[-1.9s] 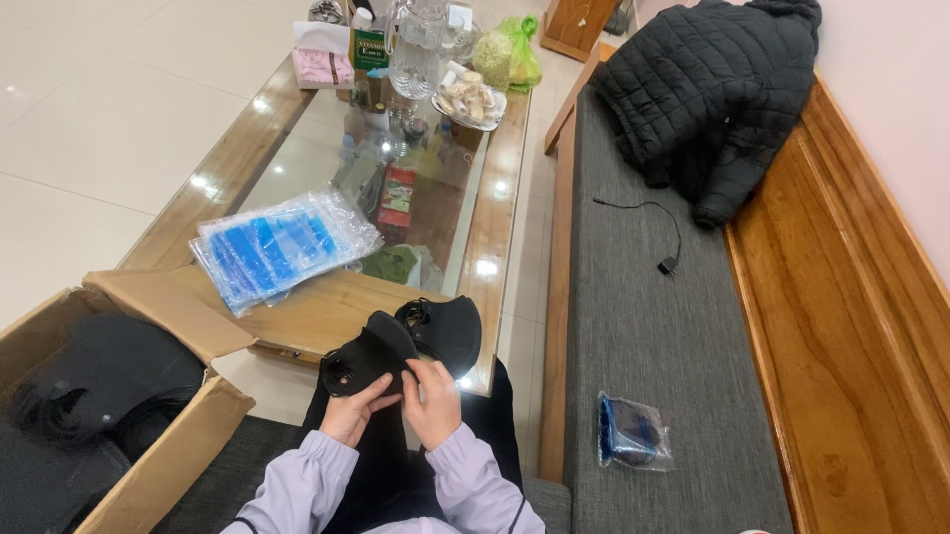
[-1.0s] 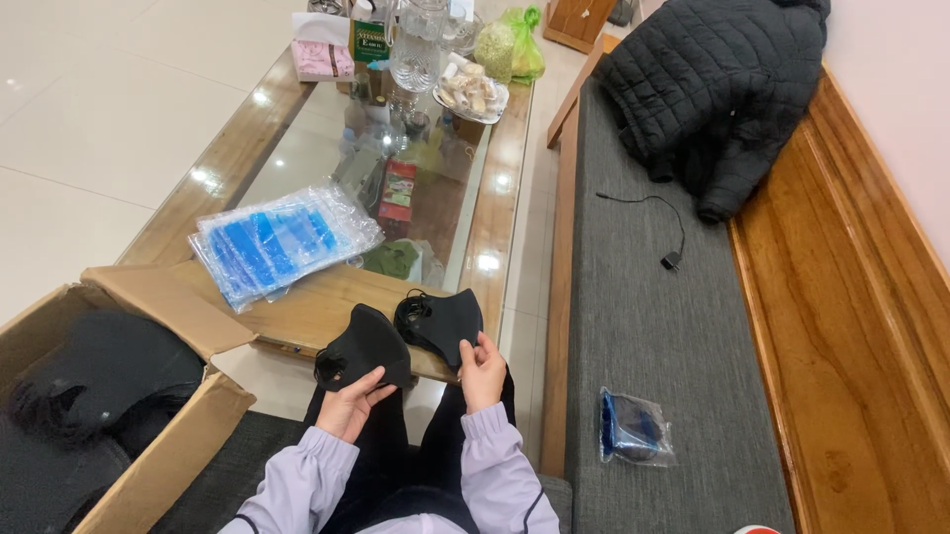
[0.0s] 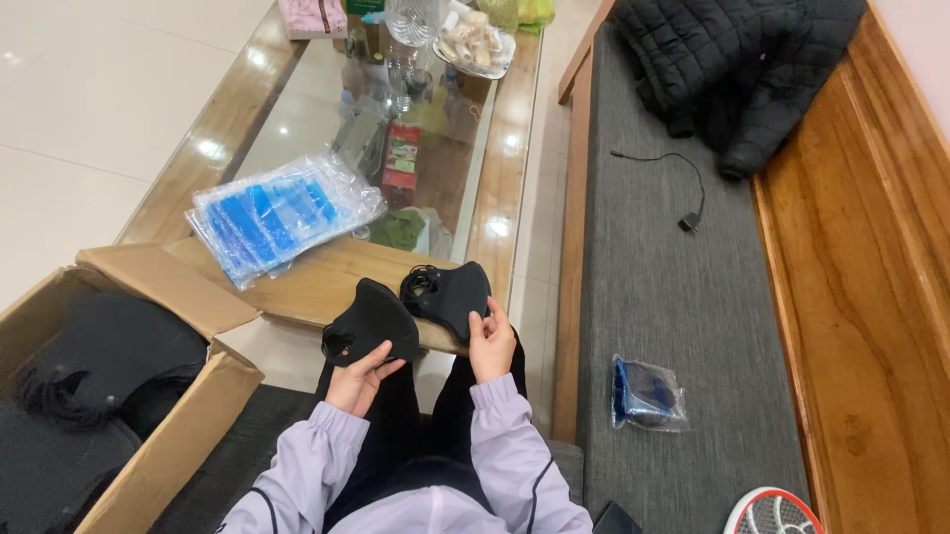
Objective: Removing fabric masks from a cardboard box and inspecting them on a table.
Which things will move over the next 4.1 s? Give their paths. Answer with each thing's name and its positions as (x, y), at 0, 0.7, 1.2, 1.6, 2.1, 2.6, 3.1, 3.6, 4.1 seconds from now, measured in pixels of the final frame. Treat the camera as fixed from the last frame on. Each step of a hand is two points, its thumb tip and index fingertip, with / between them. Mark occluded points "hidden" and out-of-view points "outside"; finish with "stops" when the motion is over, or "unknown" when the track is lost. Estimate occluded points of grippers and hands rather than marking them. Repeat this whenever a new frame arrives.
stack of black fabric masks: (371, 326) (374, 327) (375, 326) (375, 325) (376, 325) (386, 332) (390, 336) (392, 345) (392, 347)
left hand: (390, 346)/(380, 328) (394, 347)/(388, 328) (393, 346)/(387, 335) (391, 344)/(386, 329) (391, 344)/(386, 330) (401, 351)/(393, 328) (405, 357)/(400, 328) (412, 363)/(407, 337) (412, 364)/(408, 339)
right hand: (475, 315)/(487, 300) (461, 319)/(467, 292) (460, 319)/(466, 292) (460, 320)/(467, 293) (461, 320)/(467, 293) (456, 321)/(461, 293) (423, 335)/(430, 302) (419, 333)/(420, 303) (420, 329)/(411, 315)

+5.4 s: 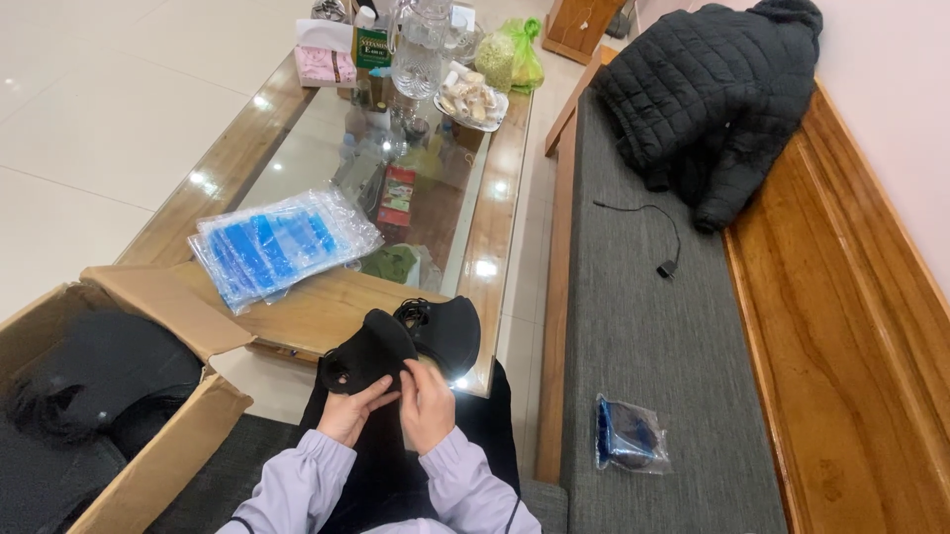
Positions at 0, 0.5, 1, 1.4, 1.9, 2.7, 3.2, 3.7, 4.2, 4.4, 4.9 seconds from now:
stack of black fabric masks: (361, 362) (361, 357) (368, 356) (372, 361) (374, 359) (379, 364) (378, 364) (383, 376) (382, 380) (381, 376) (357, 365)
black fabric mask: (386, 343) (442, 322) stops
left hand: (388, 382)/(380, 357) (380, 382)/(369, 372) (387, 380)/(379, 360) (393, 385)/(382, 360) (389, 381)/(386, 363) (394, 388)/(389, 361) (392, 387)/(386, 361) (400, 396)/(395, 367) (401, 399)/(397, 376) (399, 396)/(391, 366) (385, 381)/(379, 360)
right hand: (405, 374)/(404, 361) (459, 349)/(460, 345) (461, 352)/(478, 335) (458, 350)/(470, 330) (459, 348)/(471, 328) (423, 361)/(430, 341) (406, 376)/(417, 338) (413, 366)/(415, 337) (415, 363)/(410, 364) (407, 368)/(412, 351) (399, 380)/(396, 370)

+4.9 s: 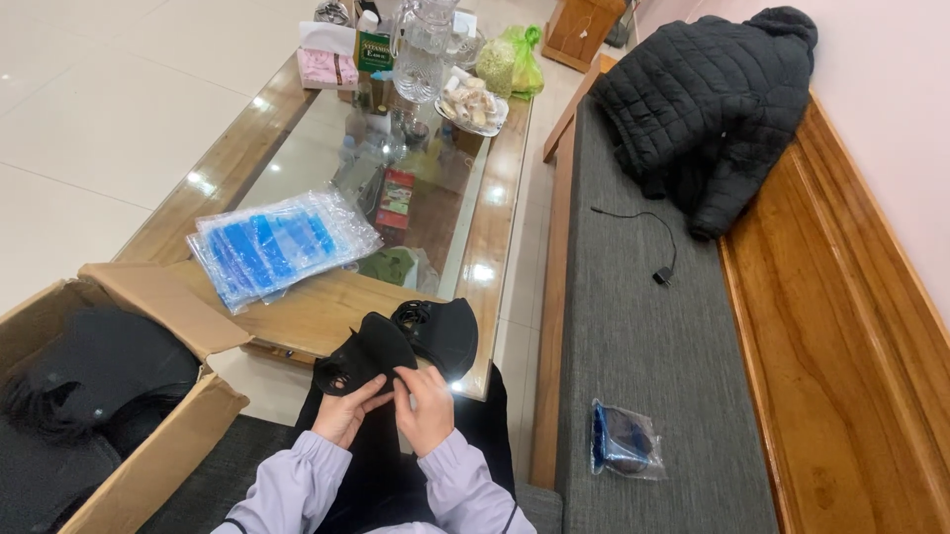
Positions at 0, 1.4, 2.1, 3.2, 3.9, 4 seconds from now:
stack of black fabric masks: (355, 365) (368, 358) (369, 360) (382, 369) (385, 377) (385, 379)
black fabric mask: (383, 346) (443, 329) stops
left hand: (383, 381)/(377, 360) (382, 383)/(374, 360) (383, 381)/(378, 367) (395, 391)/(389, 367) (401, 400)/(397, 373) (402, 401)/(398, 373)
right hand: (398, 380)/(395, 369) (459, 357)/(480, 340) (457, 353)/(468, 337) (431, 360)/(437, 341) (418, 367)/(419, 336) (419, 367)/(417, 340)

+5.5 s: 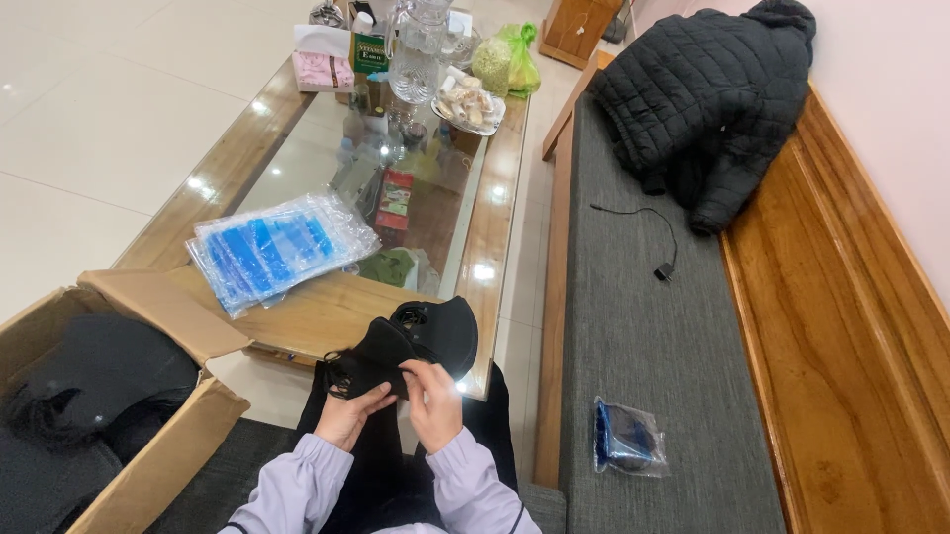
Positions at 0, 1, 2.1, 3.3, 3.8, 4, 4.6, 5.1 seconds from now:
stack of black fabric masks: (364, 368) (361, 360) (367, 362) (385, 386) (387, 384) (385, 380) (385, 380) (377, 373)
black fabric mask: (386, 350) (437, 325) stops
left hand: (388, 389)/(376, 364) (376, 383)/(367, 364) (381, 384)/(375, 377) (404, 406)/(402, 383) (403, 405)/(399, 382) (399, 402)/(397, 378) (400, 401)/(398, 379) (395, 395)/(390, 372)
right hand: (410, 373)/(401, 366) (458, 350)/(470, 334) (461, 350)/(468, 334) (413, 366)/(414, 341) (421, 363)/(421, 342) (420, 363)/(421, 346) (417, 367)/(425, 367) (411, 373)/(411, 343)

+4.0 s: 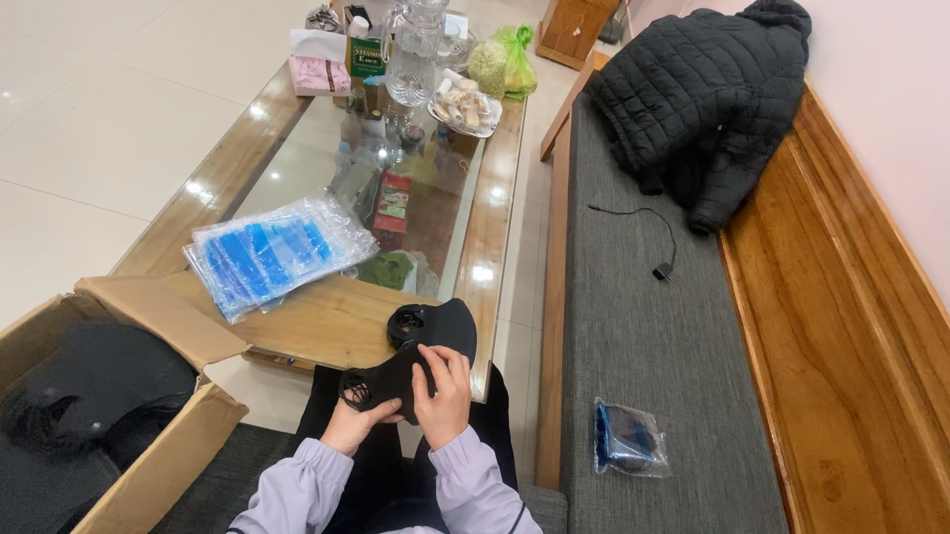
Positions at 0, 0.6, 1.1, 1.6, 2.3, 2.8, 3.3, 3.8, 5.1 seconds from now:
stack of black fabric masks: (384, 381) (385, 381) (377, 375) (380, 379) (385, 385) (379, 375) (362, 369) (367, 363) (371, 369)
black fabric mask: hidden hidden hidden hidden hidden hidden (388, 349) (438, 329) (439, 333)
left hand: (399, 404)/(396, 380) (400, 402)/(397, 381) (394, 397)/(390, 374) (398, 399)/(395, 374) (402, 404)/(399, 385) (395, 397)/(390, 376) (385, 386)/(382, 368) (383, 384)/(373, 376) (388, 386)/(383, 376)
right hand: (419, 364)/(420, 347) (416, 368)/(424, 368) (410, 374)/(410, 345) (415, 371)/(415, 343) (414, 371)/(421, 358) (408, 375)/(415, 368) (399, 382)/(400, 371) (441, 359)/(448, 353) (453, 356)/(467, 338)

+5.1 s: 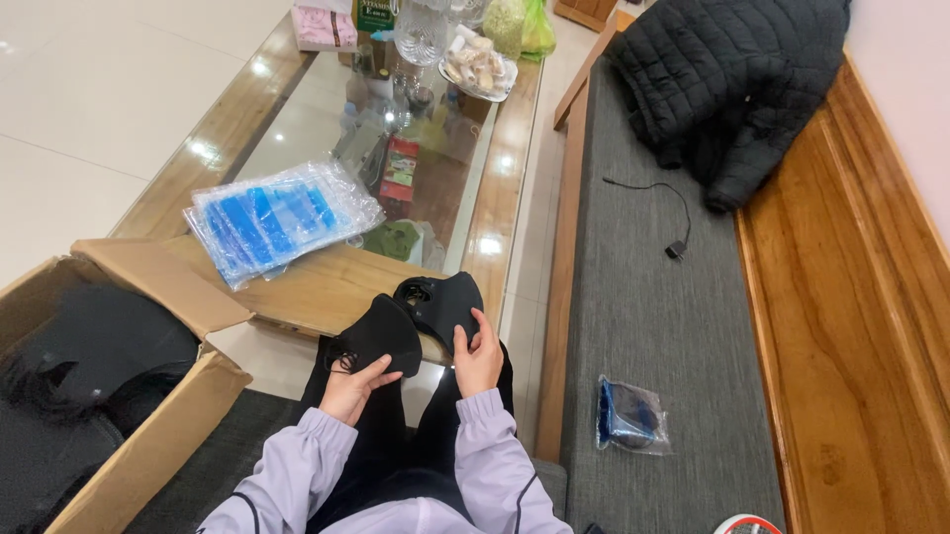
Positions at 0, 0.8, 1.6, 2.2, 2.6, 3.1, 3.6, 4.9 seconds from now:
stack of black fabric masks: (376, 340) (380, 338) (385, 345) (388, 361) (380, 348) (365, 338) stops
black fabric mask: hidden hidden hidden hidden hidden (394, 324) (392, 323) (444, 304)
left hand: (392, 357)/(387, 347) (391, 357)/(390, 344) (399, 367)/(397, 346) (408, 377)/(408, 366) (396, 366)/(399, 354) (387, 356)/(386, 343) (385, 355)/(384, 346) (380, 357)/(375, 349)
right hand: (459, 329)/(473, 311) (462, 328)/(473, 311) (416, 348)/(426, 315) (418, 342)/(416, 337) (405, 350)/(410, 341) (399, 358)/(401, 345) (398, 360)/(399, 346) (463, 330)/(476, 319)

